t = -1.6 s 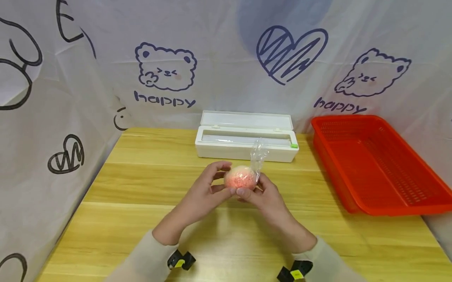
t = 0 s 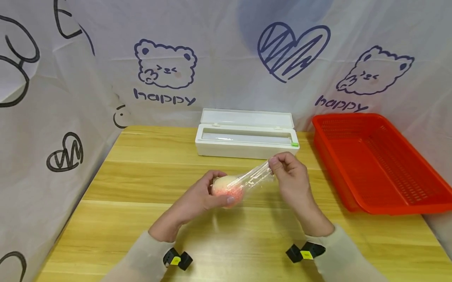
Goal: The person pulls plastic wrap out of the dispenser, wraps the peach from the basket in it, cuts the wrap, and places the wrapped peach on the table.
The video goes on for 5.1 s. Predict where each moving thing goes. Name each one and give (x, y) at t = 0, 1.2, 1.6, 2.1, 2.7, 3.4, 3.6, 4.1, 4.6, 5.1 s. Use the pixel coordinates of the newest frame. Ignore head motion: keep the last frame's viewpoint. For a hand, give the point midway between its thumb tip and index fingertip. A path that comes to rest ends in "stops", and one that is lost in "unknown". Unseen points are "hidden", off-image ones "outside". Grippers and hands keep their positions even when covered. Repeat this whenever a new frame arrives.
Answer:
peach in clear plastic wrap: (228, 191) (231, 192) (236, 200) (245, 202) (246, 205) (241, 198) (239, 197) (233, 180) (231, 186) (232, 188)
left hand: (229, 185) (233, 188) (239, 196) (241, 199) (239, 198) (241, 189) (242, 184) (233, 168) stops
right hand: (268, 160) (260, 167) (256, 170) (241, 178) (242, 180) (242, 170) (240, 167) (241, 162) (233, 165) (234, 168)

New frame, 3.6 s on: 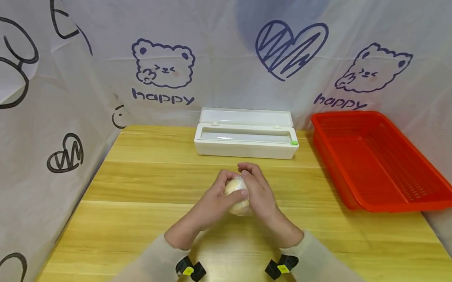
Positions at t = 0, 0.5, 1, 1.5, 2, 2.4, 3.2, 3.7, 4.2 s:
peach in clear plastic wrap: (238, 196) (232, 179) (230, 185) (231, 187) (230, 186) (231, 183) (234, 185) stops
left hand: (241, 183) (231, 167) (228, 167) (229, 169) (229, 171) (234, 170) (229, 167) (236, 163) (236, 165)
right hand: (239, 166) (240, 161) (232, 164) (233, 167) (234, 166) (236, 164) (237, 163) (240, 160) (241, 156)

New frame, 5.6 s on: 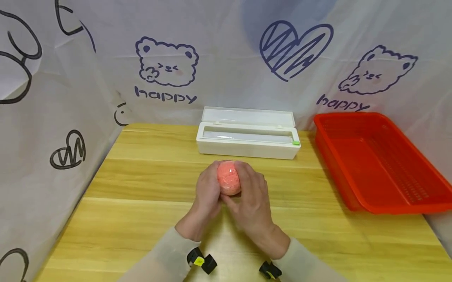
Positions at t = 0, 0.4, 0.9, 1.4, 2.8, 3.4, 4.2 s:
peach in clear plastic wrap: (230, 178) (232, 184) (233, 179) (233, 185) (238, 178) (243, 176) (247, 174)
left hand: (224, 161) (227, 167) (227, 162) (232, 168) (230, 164) (234, 161) (240, 163)
right hand: (226, 178) (225, 177) (227, 177) (237, 162) (248, 160) (249, 156) (244, 155)

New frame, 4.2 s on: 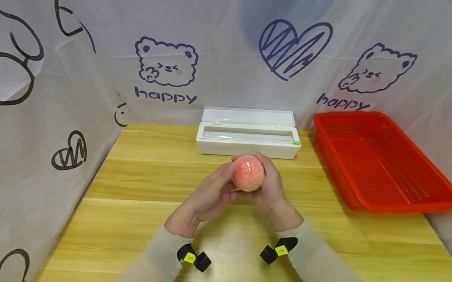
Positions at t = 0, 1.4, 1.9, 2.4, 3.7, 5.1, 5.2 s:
peach in clear plastic wrap: (248, 173) (242, 177) (244, 183) (246, 173) (238, 174) stops
left hand: (241, 162) (237, 175) (233, 180) (231, 164) (232, 168) (235, 172) (236, 171)
right hand: (244, 154) (241, 171) (245, 176) (243, 167) (241, 175) stops

